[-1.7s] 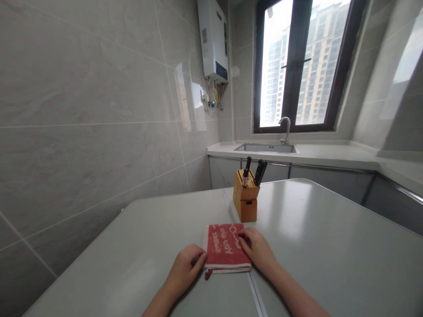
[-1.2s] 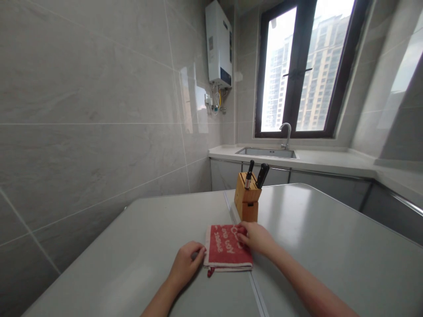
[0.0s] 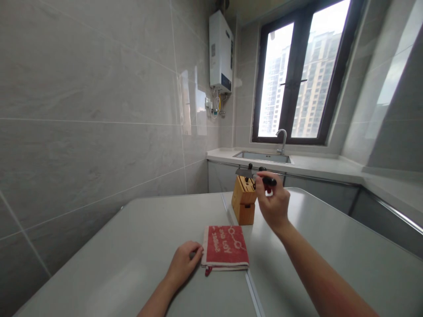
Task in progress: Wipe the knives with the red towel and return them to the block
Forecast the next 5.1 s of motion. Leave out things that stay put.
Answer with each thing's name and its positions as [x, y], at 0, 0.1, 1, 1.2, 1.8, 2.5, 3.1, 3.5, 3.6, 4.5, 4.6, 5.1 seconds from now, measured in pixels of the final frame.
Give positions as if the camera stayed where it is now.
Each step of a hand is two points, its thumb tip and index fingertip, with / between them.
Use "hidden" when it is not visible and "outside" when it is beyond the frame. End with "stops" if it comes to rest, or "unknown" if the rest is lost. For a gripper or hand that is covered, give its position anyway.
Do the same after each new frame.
red towel with white lettering: [225, 247] [225, 247] [225, 247] [225, 247] [225, 247] [225, 247] [227, 246] [236, 247] [237, 247] [232, 247] stops
kitchen knife with black and steel handle: [254, 176] [244, 201] [223, 227] [215, 234] [199, 229] [205, 229] [211, 229] [223, 238] [224, 238] [231, 240] [231, 241] [235, 239]
left hand: [202, 248]/[204, 256] [202, 248]/[204, 254] [221, 243]/[226, 240] [221, 246]/[223, 245] [207, 239]/[207, 243] [207, 239]/[208, 246] [209, 241]/[211, 246] [218, 249]/[222, 250] [219, 250]/[223, 252] [224, 255]/[227, 255] stops
right hand: [258, 181]/[259, 176] [250, 210]/[249, 203] [224, 257]/[219, 256] [219, 263]/[217, 266] [227, 251]/[218, 245] [238, 242]/[244, 238] [238, 242]/[243, 248] [240, 231]/[238, 232] [242, 229]/[240, 229] [235, 244]/[230, 238] [233, 246]/[229, 240] [229, 247]/[226, 240]

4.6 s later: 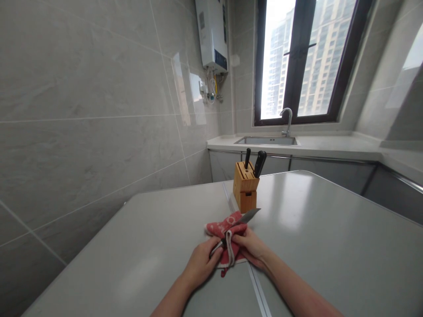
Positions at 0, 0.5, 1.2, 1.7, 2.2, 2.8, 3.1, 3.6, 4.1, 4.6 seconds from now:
red towel with white lettering: [229, 240] [231, 241] [231, 242] [234, 241] [235, 239] [236, 240] [239, 237] [244, 231] stops
right hand: [231, 238]/[228, 231] [227, 238]/[225, 231] [230, 234]/[228, 227] [233, 228]/[232, 223] [236, 222]/[232, 220] [236, 223]/[232, 220] [241, 218]/[234, 218] [252, 213]/[245, 213] [249, 213]/[241, 212] [248, 212]/[243, 212]

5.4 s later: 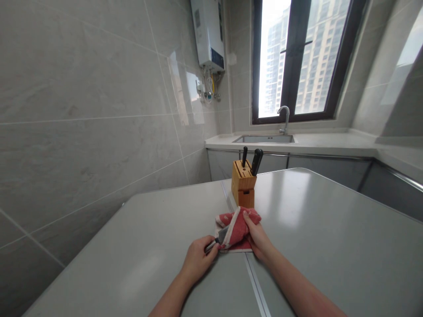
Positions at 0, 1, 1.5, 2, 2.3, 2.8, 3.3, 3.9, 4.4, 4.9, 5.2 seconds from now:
red towel with white lettering: [238, 229] [237, 229] [237, 230] [234, 238] [235, 238] [236, 236] [237, 234] [240, 229] stops
left hand: [218, 245]/[219, 250] [218, 245]/[217, 250] [217, 244]/[217, 250] [217, 242]/[216, 247] [218, 242]/[217, 248] [218, 244]/[219, 246] [217, 243]/[219, 241] [217, 243]/[220, 241] [217, 242]/[216, 248] stops
right hand: [244, 210]/[238, 212] [244, 211]/[236, 211] [243, 211]/[234, 212] [234, 222]/[232, 221] [235, 220]/[234, 219] [238, 217]/[234, 216] [241, 214]/[235, 214] [249, 209]/[239, 211] [245, 211]/[239, 213] stops

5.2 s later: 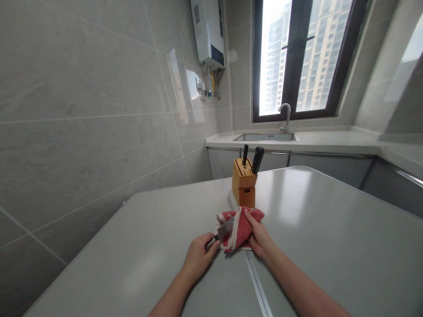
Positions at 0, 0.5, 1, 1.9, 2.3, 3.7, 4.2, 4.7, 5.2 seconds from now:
right hand: [245, 208]/[238, 212] [245, 209]/[241, 211] [245, 208]/[236, 213] [245, 209]/[237, 212] [246, 208]/[236, 212] [234, 222]/[234, 220] [234, 223]/[234, 219] [235, 221]/[234, 219] [235, 220]/[236, 219]

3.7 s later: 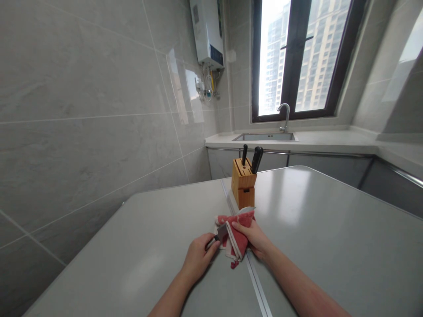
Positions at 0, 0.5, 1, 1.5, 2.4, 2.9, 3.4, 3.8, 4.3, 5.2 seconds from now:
red towel with white lettering: [237, 236] [236, 236] [237, 236] [237, 236] [240, 232] [247, 226] [249, 225] [244, 228] [238, 234] [237, 235]
kitchen knife with black and steel handle: [223, 230] [223, 230] [223, 230] [224, 231] [225, 230] [226, 229] [223, 228] [218, 222] [218, 222] [224, 230]
left hand: [220, 241]/[221, 243] [219, 241]/[222, 242] [219, 241]/[222, 243] [219, 242]/[222, 244] [218, 239]/[217, 246] [217, 238]/[216, 247] [214, 236]/[215, 245] [211, 232]/[213, 241] [211, 233]/[213, 241] [218, 239]/[219, 243]
right hand: [234, 222]/[233, 220] [233, 223]/[233, 219] [234, 221]/[234, 219] [235, 220]/[235, 218] [243, 212]/[239, 212] [251, 206]/[242, 207] [254, 206]/[250, 207] [247, 208]/[244, 208] [239, 216]/[236, 216] [236, 218]/[236, 217]

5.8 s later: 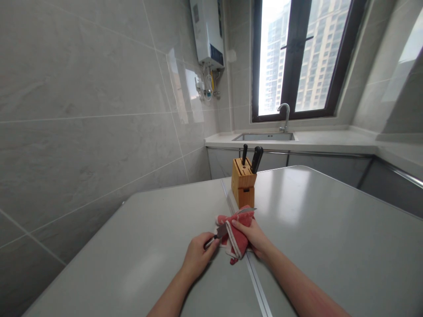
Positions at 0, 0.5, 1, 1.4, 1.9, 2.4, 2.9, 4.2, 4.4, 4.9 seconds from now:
right hand: [234, 220]/[234, 219] [234, 219]/[235, 220] [234, 220]/[235, 220] [234, 219]/[235, 219] [234, 219]/[235, 220] [234, 219]/[235, 219] [234, 220]/[235, 220] [238, 215]/[237, 216] [240, 213]/[237, 214] [243, 210]/[238, 212]

